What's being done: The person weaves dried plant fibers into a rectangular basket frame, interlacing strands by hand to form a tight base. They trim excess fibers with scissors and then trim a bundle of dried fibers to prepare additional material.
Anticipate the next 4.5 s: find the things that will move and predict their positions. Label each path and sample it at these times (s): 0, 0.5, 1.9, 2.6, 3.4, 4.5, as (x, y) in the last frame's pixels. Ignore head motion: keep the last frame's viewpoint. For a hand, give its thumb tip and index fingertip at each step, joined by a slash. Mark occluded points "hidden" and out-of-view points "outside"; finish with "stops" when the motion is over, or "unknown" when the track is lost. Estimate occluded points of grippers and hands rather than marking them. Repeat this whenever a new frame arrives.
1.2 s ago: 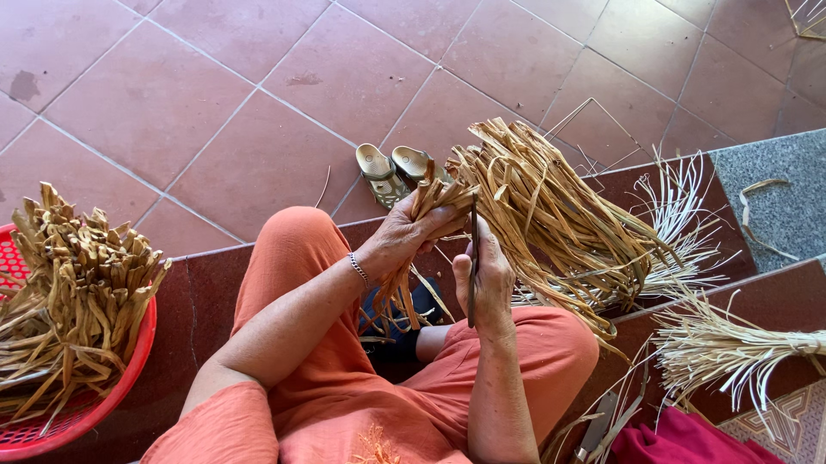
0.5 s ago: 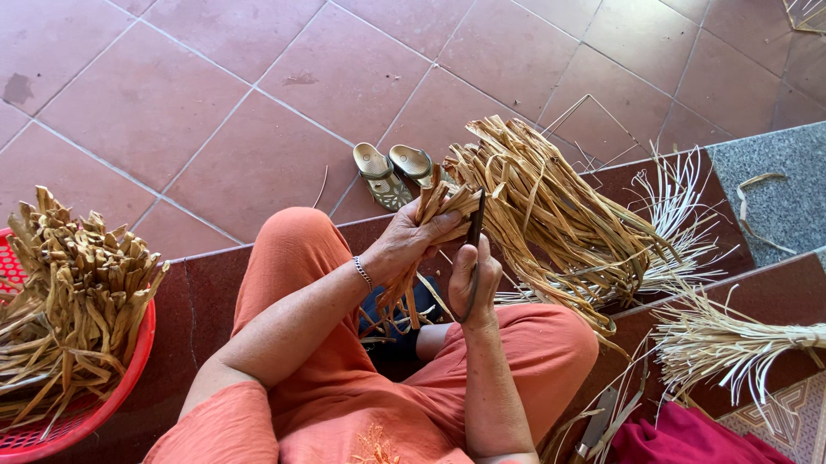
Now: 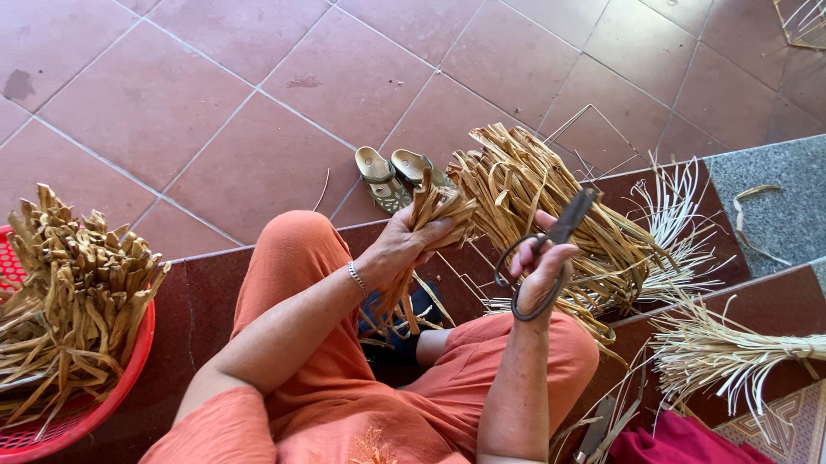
dark metal scissors: (547, 250) (497, 261) (463, 257) (454, 258) (461, 259) (471, 260)
left hand: (449, 221)/(458, 216) (442, 206)/(447, 184) (443, 209)/(454, 217) (433, 198)/(439, 182) (438, 202)/(442, 198) (437, 210)/(447, 222)
right hand: (574, 249)/(537, 216) (501, 277)/(507, 220) (457, 251)/(467, 220) (439, 253)/(455, 214) (450, 249)/(463, 213) (454, 251)/(470, 211)

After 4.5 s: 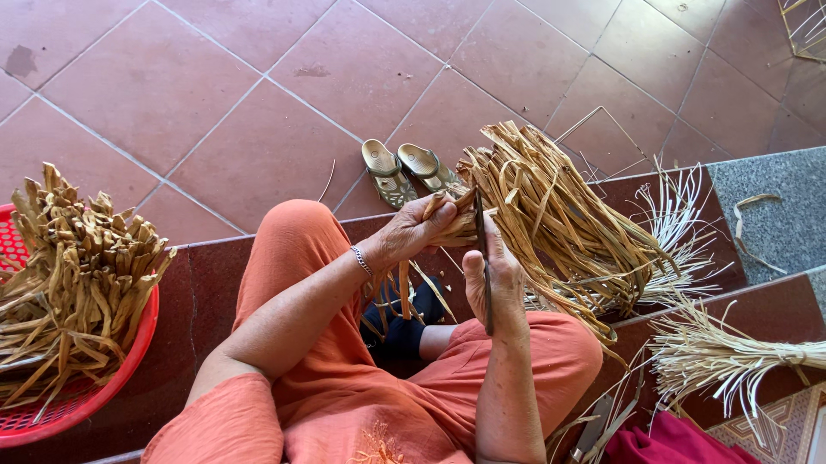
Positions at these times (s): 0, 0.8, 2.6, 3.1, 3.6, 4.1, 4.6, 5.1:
dark metal scissors: (484, 258) (485, 261) (428, 261) (396, 295) (398, 294) (398, 294) hidden hidden
small bundle of long dried brown fibers: (417, 246) (415, 245) (362, 109) (348, 146) (335, 181) (322, 214) (322, 221) (334, 212)
left hand: (451, 206)/(459, 219) (460, 211)/(448, 225) (385, 9)/(389, 34) unknown
right hand: (470, 249)/(485, 210) (471, 263)/(484, 217) (419, 276)/(431, 253) (403, 295)/(394, 281) (380, 243)/(363, 225) (419, 160)/(410, 156) (380, 172)/(368, 171) (357, 184)/(353, 159)

